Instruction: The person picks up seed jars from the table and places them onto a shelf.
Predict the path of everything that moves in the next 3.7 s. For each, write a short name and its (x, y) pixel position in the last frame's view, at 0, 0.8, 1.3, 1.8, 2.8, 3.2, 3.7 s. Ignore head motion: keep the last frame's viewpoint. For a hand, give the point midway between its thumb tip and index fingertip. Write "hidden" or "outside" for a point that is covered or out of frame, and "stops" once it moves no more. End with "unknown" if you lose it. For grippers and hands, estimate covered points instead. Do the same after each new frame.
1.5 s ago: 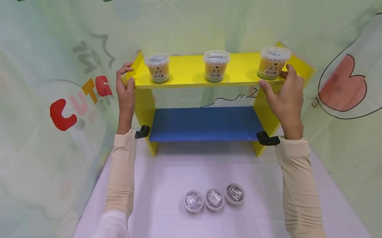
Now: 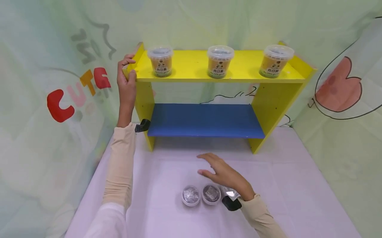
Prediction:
right hand: (208, 162) (201, 192) (201, 191) (209, 190) (203, 196) stops

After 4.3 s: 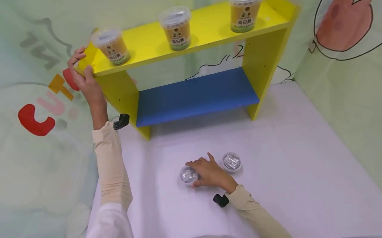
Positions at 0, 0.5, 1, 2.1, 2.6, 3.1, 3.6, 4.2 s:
red-labeled seed jar: (189, 175) (187, 170) (183, 158) (185, 148) (179, 145) (175, 144) (181, 141) (195, 129)
right hand: (198, 175) (196, 169) (191, 155) (191, 142) (186, 138) (182, 138) (189, 136) (203, 124)

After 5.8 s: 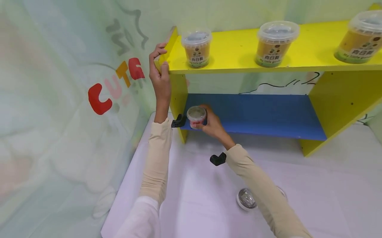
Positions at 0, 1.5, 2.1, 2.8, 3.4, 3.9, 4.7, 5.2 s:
red-labeled seed jar: (247, 199) (247, 199) (247, 199) (248, 199) (249, 195) (250, 190) (254, 185) (259, 182)
right hand: (206, 116) (252, 181) (256, 202) (255, 200) (255, 193) (256, 187) (263, 181) (269, 176)

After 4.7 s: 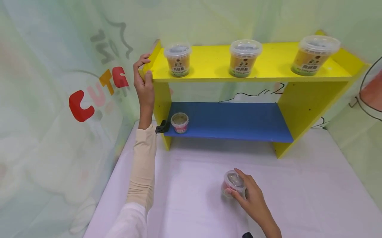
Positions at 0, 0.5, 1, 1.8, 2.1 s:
red-labeled seed jar: (233, 184) (237, 181) (241, 180) (241, 179) (242, 185)
right hand: (241, 179) (246, 175) (249, 174) stops

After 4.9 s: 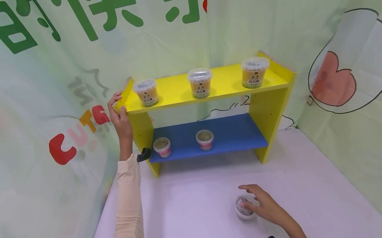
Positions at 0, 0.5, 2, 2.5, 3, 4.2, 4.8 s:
red-labeled seed jar: (245, 207) (245, 207) (249, 189) (248, 183) (249, 168) (248, 134) (248, 133)
right hand: (247, 193) (250, 208) (257, 182) (257, 178) (258, 162) (259, 132) (260, 133)

